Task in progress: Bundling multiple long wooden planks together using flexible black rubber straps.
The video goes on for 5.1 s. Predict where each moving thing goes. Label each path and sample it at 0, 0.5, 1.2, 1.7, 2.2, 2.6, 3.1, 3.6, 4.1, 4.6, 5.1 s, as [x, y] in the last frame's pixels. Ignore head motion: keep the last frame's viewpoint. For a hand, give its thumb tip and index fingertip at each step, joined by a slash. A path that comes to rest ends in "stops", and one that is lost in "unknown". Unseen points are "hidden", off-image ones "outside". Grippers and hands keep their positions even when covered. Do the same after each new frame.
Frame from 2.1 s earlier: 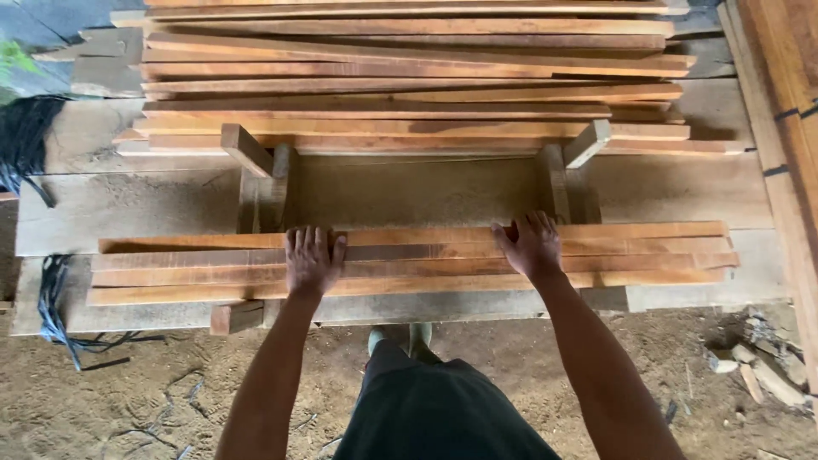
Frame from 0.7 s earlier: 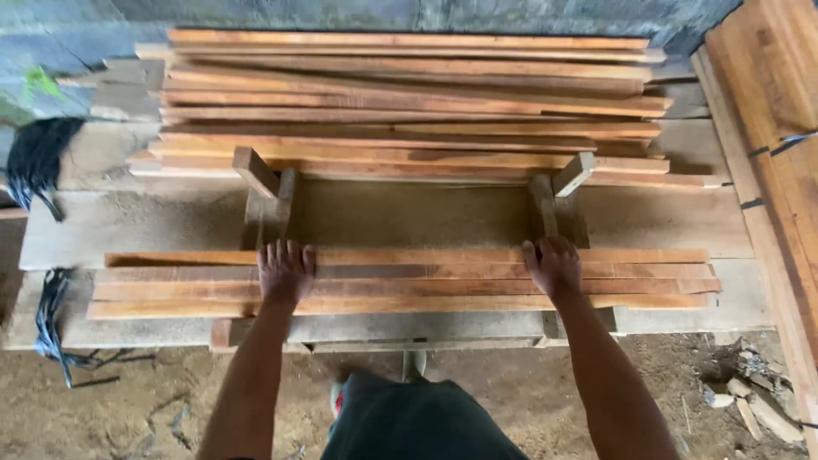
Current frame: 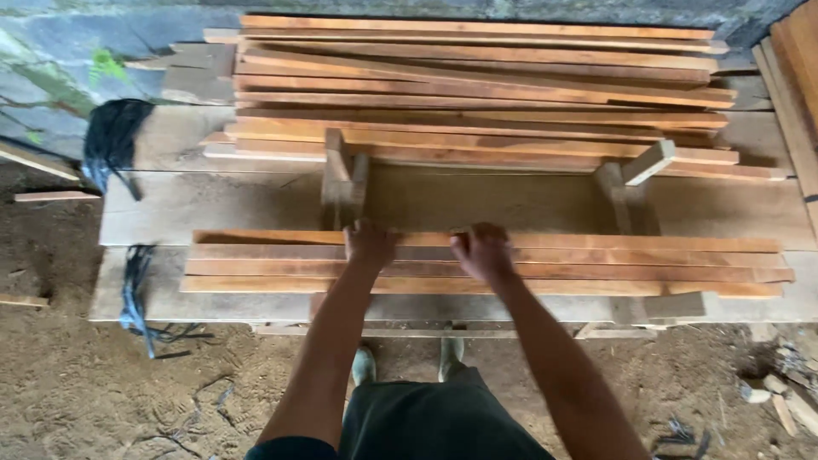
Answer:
bundle of long wooden planks: [483, 264] [507, 263] [504, 264] [503, 264] [502, 262] [515, 259] [512, 265] [505, 268] [504, 275] stops
left hand: [396, 238]/[381, 235] [285, 233]/[275, 240] [278, 221]/[270, 235] [272, 223]/[268, 237] [277, 222]/[274, 232] [294, 234]/[290, 228] [288, 279]/[281, 249] [194, 285]/[210, 272] [217, 270]/[227, 245] [238, 271]/[235, 248] [182, 278]/[186, 268]
right hand: [452, 237]/[469, 239] [435, 242]/[455, 239] [434, 235]/[451, 235] [433, 237]/[452, 241] [434, 236]/[449, 231] [406, 245]/[418, 220] [326, 268]/[366, 237] [295, 279]/[312, 244] [293, 280]/[316, 245] [292, 286]/[312, 245] [283, 292]/[307, 244]

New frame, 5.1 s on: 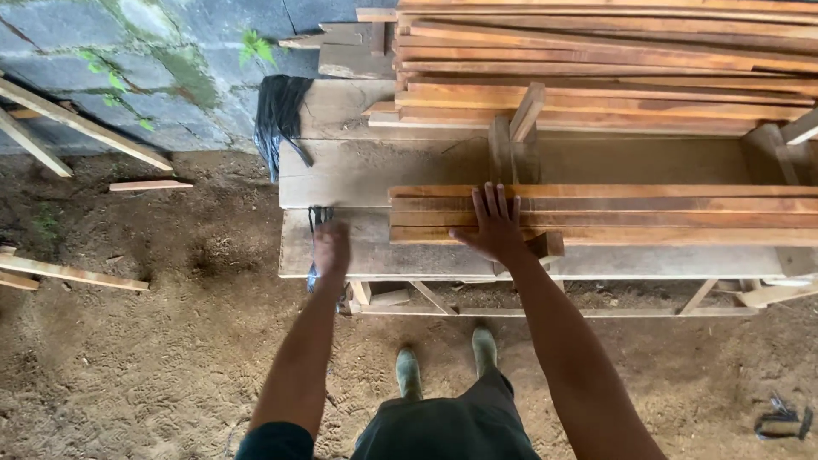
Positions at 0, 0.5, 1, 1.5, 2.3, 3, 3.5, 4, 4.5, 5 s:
black rubber strap: hidden [319, 251] [323, 247] [357, 211] [546, 176] [677, 120] [674, 94] [647, 121] [596, 89] [579, 111]
left hand: [325, 234]/[328, 225] [321, 225]/[320, 233] [315, 210]/[318, 216] [354, 175]/[358, 180] [543, 173]/[552, 164] [631, 100]/[628, 105] [532, 58]/[534, 70] [604, 83]/[605, 88] [464, 54]/[471, 59] [447, 84]/[452, 91]
right hand: [453, 236]/[474, 190] [451, 235]/[475, 190] [452, 236]/[477, 191] [454, 232]/[467, 204] [545, 174]/[532, 189] [713, 144]/[710, 139] [779, 129]/[775, 130] [615, 108]/[609, 99] [644, 114]/[641, 118] [695, 141]/[686, 141]

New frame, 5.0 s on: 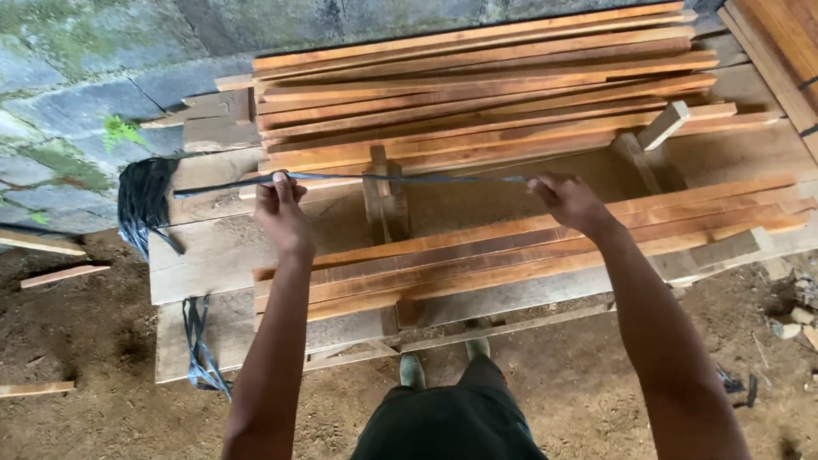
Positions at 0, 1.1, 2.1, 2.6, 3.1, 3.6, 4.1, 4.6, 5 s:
black rubber strap: [415, 180] [502, 188] [491, 216] [489, 228] [480, 227] [493, 226] [507, 227] [459, 245] [438, 249]
left hand: [276, 177]/[284, 182] [451, 177]/[446, 183] [494, 313]/[501, 308] [480, 309]/[475, 296] [476, 321]/[469, 289] [462, 326]/[470, 302] [472, 313]/[478, 302] [473, 280]/[464, 280] [438, 247]/[430, 252]
right hand: [533, 190]/[528, 189] [473, 183]/[469, 180] [482, 213]/[476, 217] [480, 220]/[478, 224] [466, 200]/[483, 210] [491, 224]/[491, 215] [524, 248]/[511, 248] [474, 209]/[463, 209] [442, 186]/[433, 199]

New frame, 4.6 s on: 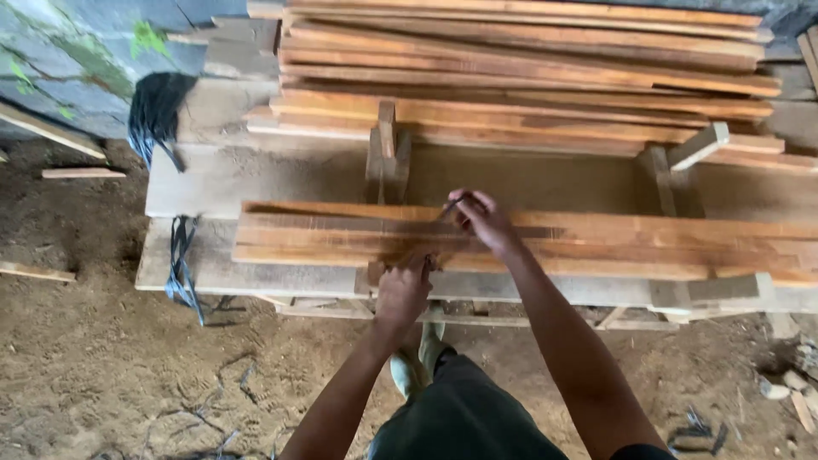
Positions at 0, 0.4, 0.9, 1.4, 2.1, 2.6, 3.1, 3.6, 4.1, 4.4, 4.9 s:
black rubber strap: [435, 230] [417, 230] [424, 220] [429, 218] [426, 221] [429, 218] [429, 224] stops
left hand: [437, 267]/[428, 265] [418, 228]/[409, 231] [416, 223]/[411, 216] [440, 193]/[439, 188] [438, 187]/[432, 190] [438, 179]/[431, 188] [438, 190]/[428, 191] [449, 207]/[442, 206] [441, 204]/[437, 215] [434, 192]/[439, 214] [431, 182]/[430, 199]
right hand: [460, 198]/[451, 195] [435, 167]/[426, 178] [430, 172]/[426, 183] [444, 189]/[437, 194] [429, 166]/[429, 164] [431, 166]/[431, 161] [436, 182]/[435, 182] [447, 169]/[452, 179] [451, 201]/[454, 203] [443, 192]/[442, 195] [443, 185]/[442, 184]

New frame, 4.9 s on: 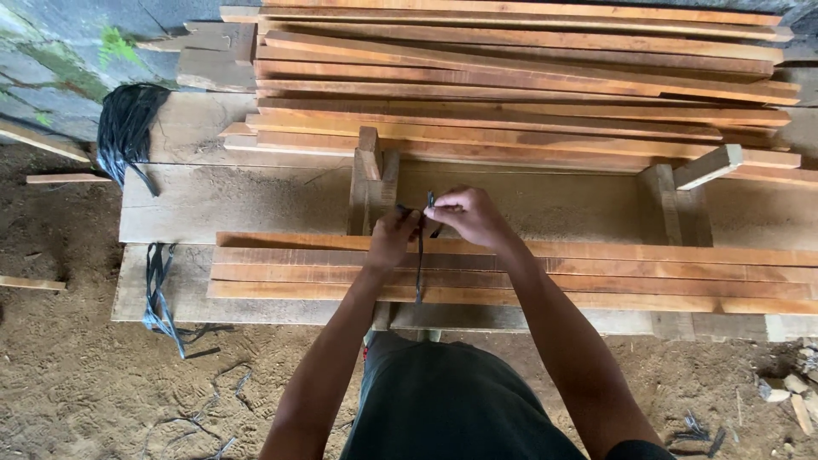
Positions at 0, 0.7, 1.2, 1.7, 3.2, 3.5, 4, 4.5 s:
left hand: [421, 208]/[422, 224] [428, 219]/[427, 235] [419, 217]/[413, 238] [420, 217]/[417, 221] [421, 222]/[409, 224] [403, 234]/[394, 235] [405, 216]/[403, 231] [392, 211]/[401, 223]
right hand: [433, 215]/[433, 213] [427, 213]/[432, 212] [449, 203]/[447, 203] [432, 225]/[431, 225] [424, 221]/[428, 221] [428, 221]/[431, 225] [422, 221]/[424, 223] [422, 179]/[426, 188]

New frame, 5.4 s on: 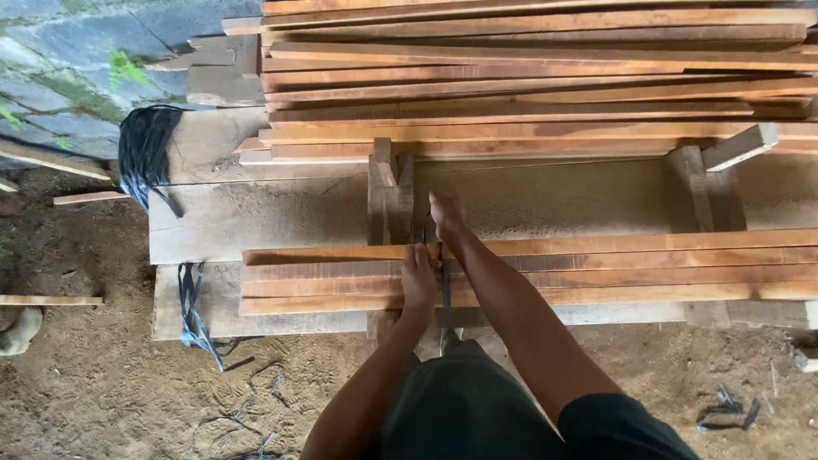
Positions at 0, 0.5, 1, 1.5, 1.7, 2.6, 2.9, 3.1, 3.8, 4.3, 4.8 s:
left hand: [416, 246]/[430, 262] [418, 238]/[427, 258] [436, 245]/[434, 259] [414, 235]/[421, 249] [415, 237]/[426, 253] [434, 246]/[427, 258] [415, 241]/[419, 259] [412, 236]/[421, 258] [427, 256]/[430, 265] [410, 244]/[421, 264] [419, 246]/[426, 260]
right hand: [433, 192]/[438, 201] [434, 199]/[439, 210] [459, 188]/[455, 199] [440, 203]/[442, 212] [443, 230]/[441, 217] [436, 189]/[445, 198] [433, 196]/[443, 200] [442, 214]/[441, 209] [438, 197]/[441, 206] [427, 204]/[436, 208] [435, 203]/[440, 209]

